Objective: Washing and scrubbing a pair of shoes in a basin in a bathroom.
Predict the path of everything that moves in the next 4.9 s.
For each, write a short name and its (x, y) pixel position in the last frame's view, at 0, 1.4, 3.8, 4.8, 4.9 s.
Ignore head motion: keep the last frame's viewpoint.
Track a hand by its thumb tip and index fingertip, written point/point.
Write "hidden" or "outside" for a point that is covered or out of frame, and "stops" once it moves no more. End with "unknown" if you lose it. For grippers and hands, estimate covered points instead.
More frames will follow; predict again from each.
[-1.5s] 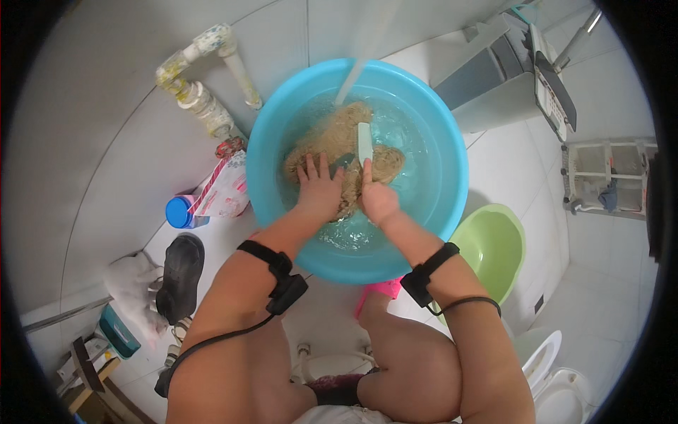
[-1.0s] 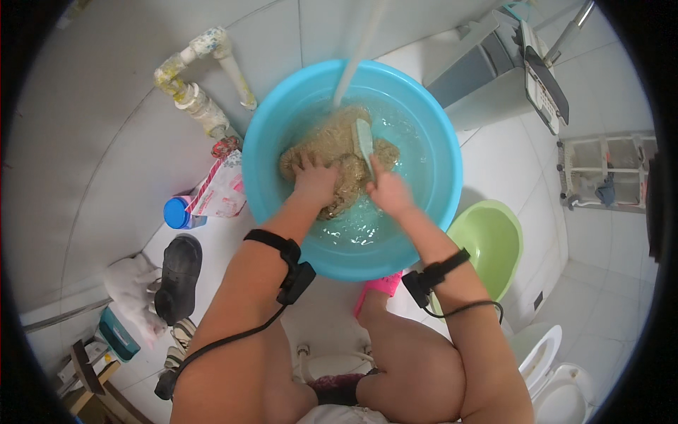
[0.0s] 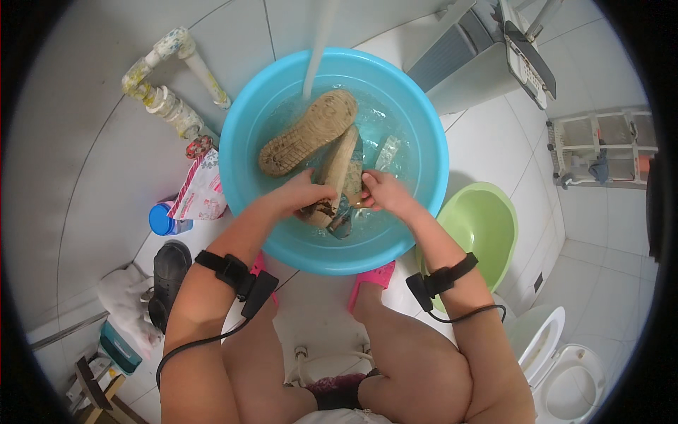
tan and teal shoe: (340, 178) (334, 190) (356, 201) (343, 194) (339, 192)
white insole: hidden hidden (347, 199) (339, 126) (343, 128)
left hand: (335, 197)/(311, 172) (305, 188)/(308, 174) (325, 223)/(330, 191) (322, 223)/(336, 206) (309, 198)/(318, 185)
right hand: (366, 182)/(370, 166) (359, 195)/(354, 186) (353, 201)/(361, 197) (356, 150)/(340, 121) (350, 166)/(334, 148)

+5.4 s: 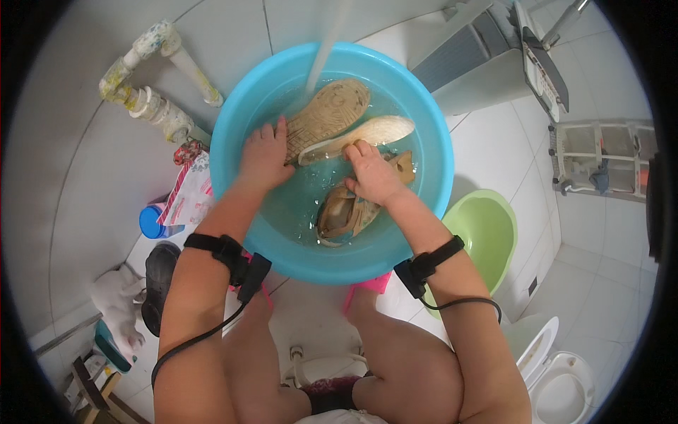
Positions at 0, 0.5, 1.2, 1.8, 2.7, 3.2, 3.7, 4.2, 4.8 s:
tan and teal shoe: (320, 119) (296, 149) (299, 166) (296, 167) (307, 182) (310, 179) (309, 175) (309, 172) (310, 179)
white insole: (357, 139) (340, 125) stops
left hand: (286, 166)/(281, 120) (281, 155)/(288, 153) (297, 183)/(285, 166) (293, 172)/(290, 161) (289, 175)/(293, 166) (293, 177)/(300, 166) (289, 179)/(292, 156) (295, 183)/(299, 161) (320, 208)/(296, 156)
right hand: (347, 179)/(343, 154) (352, 177)/(345, 151) (319, 179)/(321, 143) (325, 180)/(314, 171) (305, 181)/(327, 169) (301, 183)/(325, 175) (327, 177)/(329, 171) (324, 171)/(322, 167) (338, 161)/(332, 158)

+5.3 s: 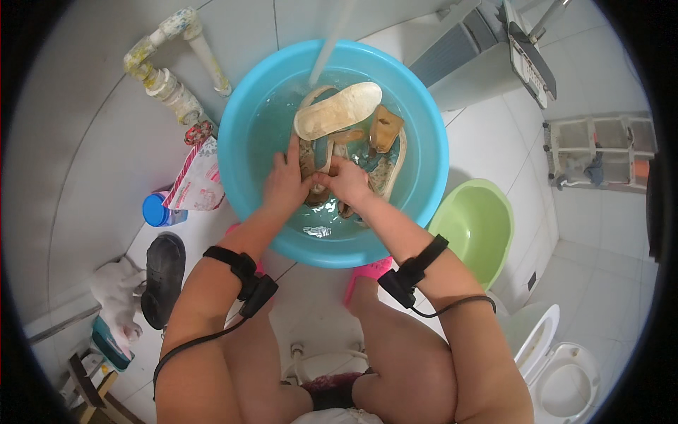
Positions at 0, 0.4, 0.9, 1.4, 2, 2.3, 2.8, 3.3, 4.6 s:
tan and teal shoe: (321, 155) (325, 155) (319, 175) (332, 180) stops
white insole: (325, 164) (326, 181) (316, 175) (327, 167) (348, 64) (369, 14) (314, 35) (282, 105) (300, 178)
left hand: (312, 180)/(291, 136) (317, 191)/(331, 149) (314, 203)/(316, 153) (326, 191)/(315, 165) (373, 69)/(365, 40) outside (334, 5)/outside (278, 107)/(268, 79) (183, 210)/(155, 212)
right hand: (321, 174)/(322, 166) (331, 173)/(330, 165) (316, 183)/(329, 182) (326, 187)/(330, 181) unknown

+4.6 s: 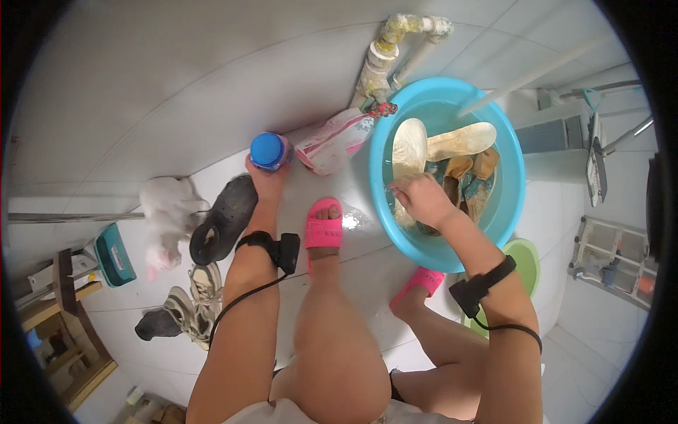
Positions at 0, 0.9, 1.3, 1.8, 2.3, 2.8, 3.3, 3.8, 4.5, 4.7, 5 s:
plastic detergent jar: (272, 158) (377, 205) outside (408, 377) (376, 340) (345, 295) (317, 253) (301, 191) (297, 180) stops
blue jar lid: (267, 149) (424, 188) hidden (463, 390) (428, 350) (389, 298) (341, 231) (352, 221) (343, 212) stops
left hand: (287, 161)/(254, 149) (403, 247)/(375, 160) outside/(571, 370) (413, 391)/(448, 307) (373, 345)/(401, 255) (343, 293)/(334, 219) (320, 257)/(316, 208) (312, 209)/(290, 172) (289, 189)/(280, 180) (308, 173)/(305, 162) (406, 194)/(409, 182)
right hand: (398, 194)/(395, 190) (370, 209)/(449, 136) unknown

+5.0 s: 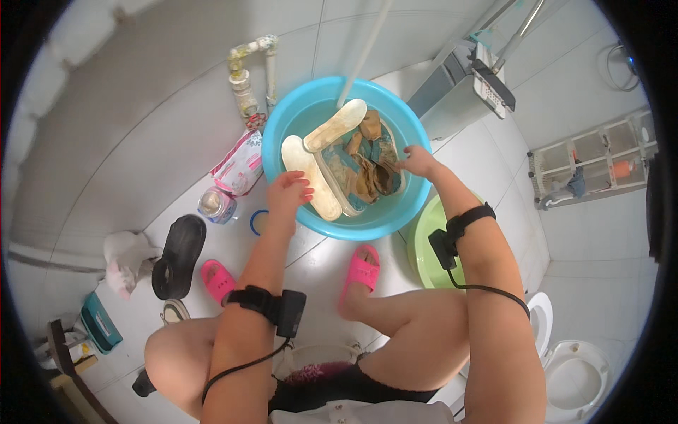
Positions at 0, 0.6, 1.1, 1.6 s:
tan and teal shoe: (382, 157) (386, 157) (404, 143) (384, 150)
left hand: (301, 183)/(302, 174) (312, 186)/(313, 179) (372, 192)/(373, 186) (357, 143)/(375, 139)
right hand: (395, 166)/(401, 151) (394, 167)/(403, 148) (418, 156)/(431, 139) (412, 188)/(415, 159)

